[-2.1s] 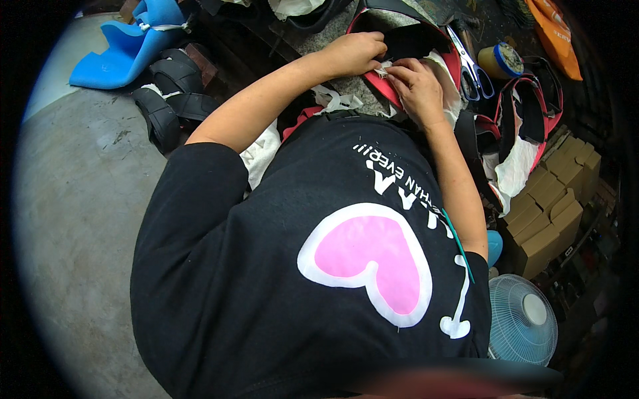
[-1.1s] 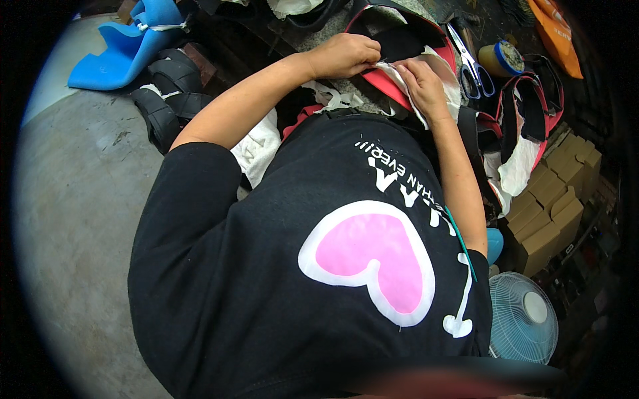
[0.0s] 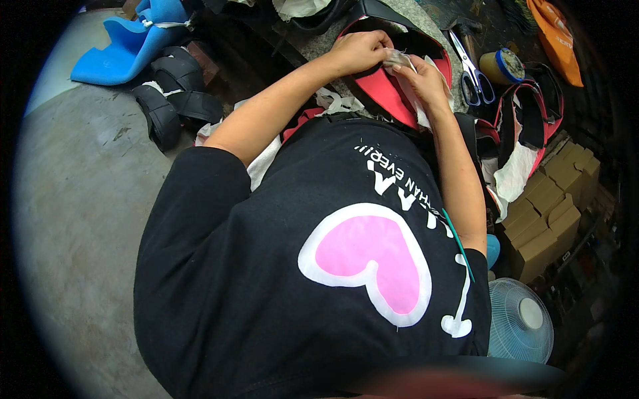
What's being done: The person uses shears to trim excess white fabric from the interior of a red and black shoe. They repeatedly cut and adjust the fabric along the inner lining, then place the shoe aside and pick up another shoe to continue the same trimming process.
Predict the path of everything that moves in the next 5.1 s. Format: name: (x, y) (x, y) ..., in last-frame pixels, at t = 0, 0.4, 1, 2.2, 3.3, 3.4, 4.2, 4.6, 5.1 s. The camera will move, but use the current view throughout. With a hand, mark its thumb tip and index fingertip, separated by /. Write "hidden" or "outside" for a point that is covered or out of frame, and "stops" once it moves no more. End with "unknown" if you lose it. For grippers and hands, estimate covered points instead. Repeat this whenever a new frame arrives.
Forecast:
red and black shoe upper with white lining: (401, 62) (401, 62) (401, 61) (405, 61) (397, 60) (397, 61) (399, 66) (407, 70) (417, 64)
left hand: (391, 55)/(389, 47) (395, 54)/(389, 52) (373, 67)/(368, 60) (367, 57)/(364, 52) (372, 63)/(367, 56) (372, 63)/(367, 56) (357, 76)/(378, 72) (375, 89)/(379, 83) (412, 68)/(416, 58)
right hand: (393, 66)/(392, 63) (394, 66)/(397, 68) (382, 88)/(381, 81) (374, 96)/(379, 85) (369, 95)/(367, 87) (369, 95)/(367, 87) (410, 66)/(404, 59) (425, 54)/(421, 43) (446, 55)/(465, 45)

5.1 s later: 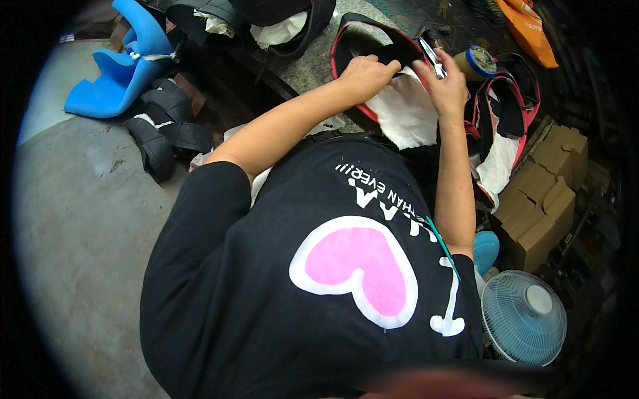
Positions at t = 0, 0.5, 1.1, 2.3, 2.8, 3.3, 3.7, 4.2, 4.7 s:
red and black shoe upper with white lining: (391, 76) (384, 71) (382, 75) (386, 78) (380, 80) stops
left hand: (387, 80)/(390, 69) (385, 75)/(398, 52) (388, 80)/(398, 49) (402, 71)/(398, 66) (398, 70)/(397, 66) stops
right hand: (418, 63)/(435, 50) (417, 63)/(419, 57) (410, 64)/(416, 69) (413, 61)/(414, 59) (408, 63)/(412, 57) (407, 72)/(411, 69) (408, 67)/(411, 62) (402, 73)/(409, 69) (407, 66)/(409, 63)

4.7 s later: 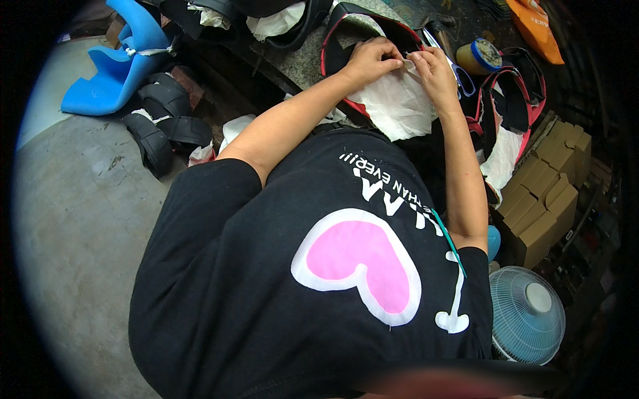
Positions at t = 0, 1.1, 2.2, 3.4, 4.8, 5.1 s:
red and black shoe upper with white lining: (381, 72) (389, 72) (377, 69) (394, 68) (390, 71) (389, 71)
left hand: (400, 65)/(397, 58) (398, 62)/(393, 41) (491, 63)/(491, 39) (399, 42)/(409, 42) (407, 57)/(403, 48) (403, 52)/(403, 48)
right hand: (410, 57)/(412, 54) (430, 48)/(433, 48) (492, 77)/(486, 67) (420, 53)/(446, 34) (415, 53)/(448, 28) (411, 57)/(444, 32)

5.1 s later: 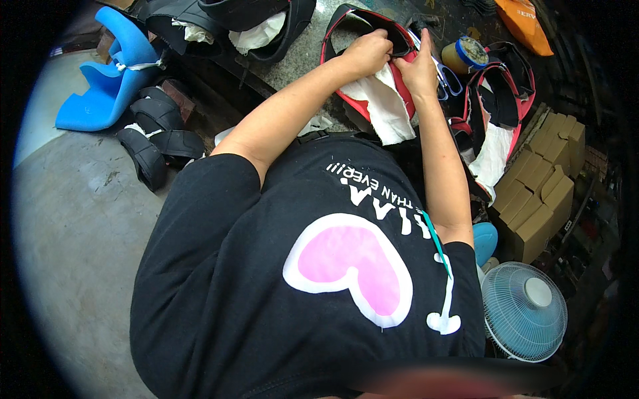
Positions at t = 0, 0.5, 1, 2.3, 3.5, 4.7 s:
red and black shoe upper with white lining: (375, 75) (377, 74) (383, 73) (378, 77) (387, 79) (384, 79)
left hand: (388, 55)/(388, 50) (388, 53)/(386, 49) (397, 64)/(386, 54) (392, 105)/(395, 58) (401, 61)/(396, 56) (402, 60)/(399, 53)
right hand: (396, 59)/(428, 32) (386, 75)/(413, 31) (416, 59)/(442, 37) (413, 67)/(436, 37) (418, 61)/(439, 40) (421, 79)/(413, 62)

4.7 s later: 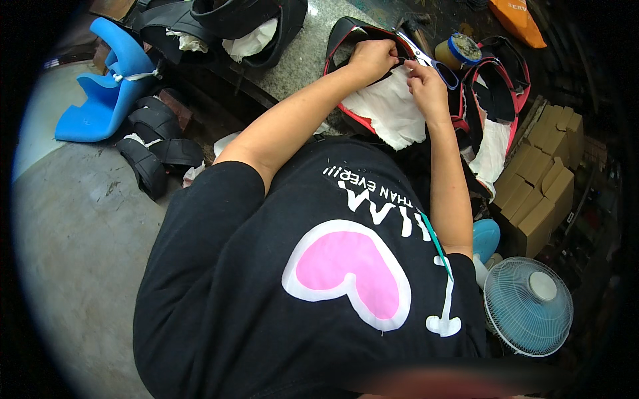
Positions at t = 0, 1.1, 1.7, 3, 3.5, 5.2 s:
red and black shoe upper with white lining: (379, 80) (380, 80) (381, 79) (384, 59) (384, 55) (368, 55)
left hand: (396, 60)/(393, 53) (390, 55)/(390, 48) (390, 56)/(390, 50) (385, 35)/(389, 28) (385, 56)/(391, 49) (352, 68)/(344, 56)
right hand: (415, 78)/(406, 61) (411, 83)/(402, 69) (412, 79)/(400, 67) (415, 52)/(432, 22) (464, 56)/(469, 36) (387, 79)/(370, 60)

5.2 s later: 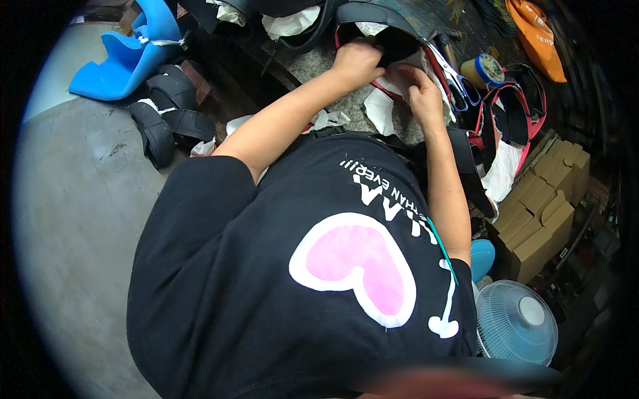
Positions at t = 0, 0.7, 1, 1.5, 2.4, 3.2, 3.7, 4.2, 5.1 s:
red and black shoe upper with white lining: (397, 60) (395, 59) (395, 59) (395, 60) (394, 58) (391, 62) (391, 59) (524, 167) (514, 140)
left hand: (380, 69)/(375, 57) (375, 60)/(371, 53) (378, 67)/(374, 57) (370, 57)/(366, 54) (361, 58)/(366, 51) (361, 62)/(366, 49) (368, 58)/(366, 52) (398, 80)/(412, 68) outside
right hand: (412, 85)/(399, 64) (406, 87)/(401, 62) (404, 88)/(398, 67) (383, 90)/(381, 73) (375, 92)/(366, 72) (364, 98)/(377, 83) (423, 71)/(436, 33) (543, 189)/(572, 188) (514, 118)/(574, 105)

